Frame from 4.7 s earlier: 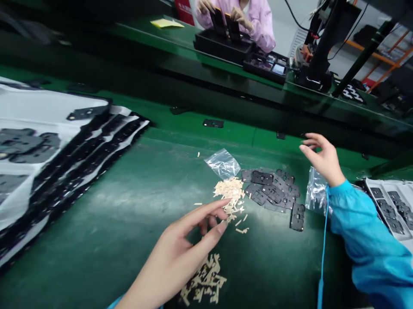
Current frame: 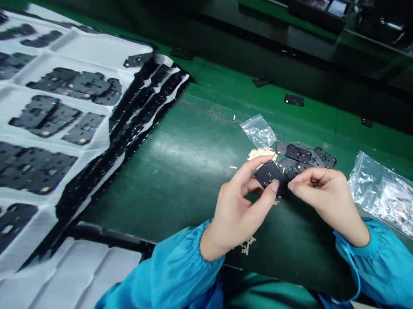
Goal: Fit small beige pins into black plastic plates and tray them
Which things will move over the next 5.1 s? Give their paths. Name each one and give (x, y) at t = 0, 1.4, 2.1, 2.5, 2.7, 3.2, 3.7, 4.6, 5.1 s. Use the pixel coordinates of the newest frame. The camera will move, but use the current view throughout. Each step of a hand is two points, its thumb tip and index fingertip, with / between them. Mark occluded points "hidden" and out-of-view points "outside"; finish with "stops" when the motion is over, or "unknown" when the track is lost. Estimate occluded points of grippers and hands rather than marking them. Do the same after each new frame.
black plastic plate: (294, 100) (294, 100) (294, 100) (294, 100) (294, 100) (294, 100) (294, 100) (340, 114) (324, 139)
left hand: (275, 185)/(272, 158) (277, 185)/(274, 158) (278, 187)/(275, 160) (274, 182)/(272, 155) (275, 182)/(272, 156) (279, 189)/(277, 159) (282, 179)/(276, 155) unknown
right hand: (290, 186)/(289, 190) (289, 187)/(289, 190) (284, 193)/(289, 193) (283, 204)/(285, 201) (284, 204)/(284, 198) (286, 192)/(288, 205) (278, 195)/(285, 205) (330, 114)/(342, 123) (331, 134)/(340, 141)

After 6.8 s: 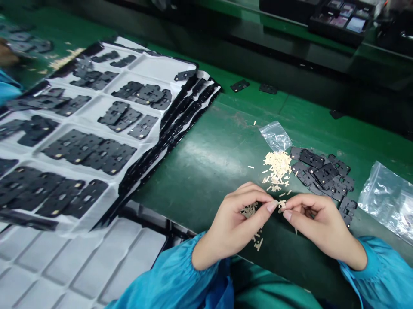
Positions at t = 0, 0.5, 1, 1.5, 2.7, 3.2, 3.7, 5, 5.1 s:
small beige pin: (281, 205) (284, 204) (287, 202) (288, 205) (288, 199) (290, 203) (294, 193) hidden hidden
left hand: (274, 204)/(278, 209) (277, 205)/(281, 210) (278, 205)/(283, 203) (279, 205)/(288, 203) (284, 196)/(288, 201) (289, 205)/(292, 213) (288, 199)/(290, 195) (269, 117)/(271, 110) (260, 112)/(259, 112)
right hand: (282, 214)/(281, 219) (285, 210)/(283, 217) (290, 207)/(287, 215) (293, 210)/(288, 220) (293, 204)/(289, 210) (293, 207)/(290, 218) (294, 195)/(292, 205) (305, 196)/(304, 203) (306, 196)/(305, 203)

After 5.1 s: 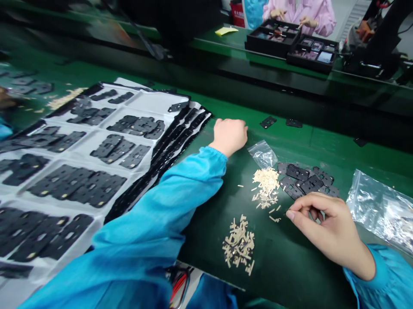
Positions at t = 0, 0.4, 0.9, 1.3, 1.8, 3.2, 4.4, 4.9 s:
black plastic plate: (268, 122) (268, 122) (268, 122) (268, 122) (291, 161) (283, 186) stops
left hand: (247, 133)/(247, 132) (231, 145)/(232, 134) (215, 185)/(215, 144) (273, 118)/(262, 126) (293, 164)/(291, 150) (282, 194)/(280, 168) stops
right hand: (291, 210)/(290, 218) (293, 210)/(292, 217) (293, 212)/(291, 219) (290, 213)/(288, 221) (315, 182)/(325, 147) (300, 194)/(299, 199) (296, 195)/(296, 200) (296, 195)/(297, 198)

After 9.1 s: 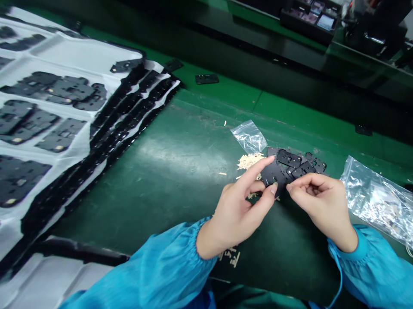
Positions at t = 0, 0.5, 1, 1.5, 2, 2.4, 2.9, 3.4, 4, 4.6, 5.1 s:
black plastic plate: (274, 177) (274, 178) (274, 178) (273, 178) (275, 182) (272, 180) (274, 179) (274, 179) (271, 182) (274, 183) (274, 185)
left hand: (272, 188)/(274, 157) (272, 189)/(275, 158) (273, 189)/(274, 158) (275, 188)/(274, 156) (276, 191)/(275, 158) (275, 188)/(273, 156) (276, 189)/(272, 157) (278, 189)/(271, 156) (277, 191)/(273, 167) (281, 191)/(273, 165) (279, 192)/(281, 168)
right hand: (289, 190)/(288, 192) (289, 191)/(289, 194) (290, 190)/(288, 193) (289, 189)/(289, 193) (287, 191)/(292, 196) (286, 189)/(289, 194) (282, 193)/(285, 203) (285, 192)/(285, 201) (288, 188)/(290, 195) (289, 188)/(292, 196) (286, 189)/(289, 201)

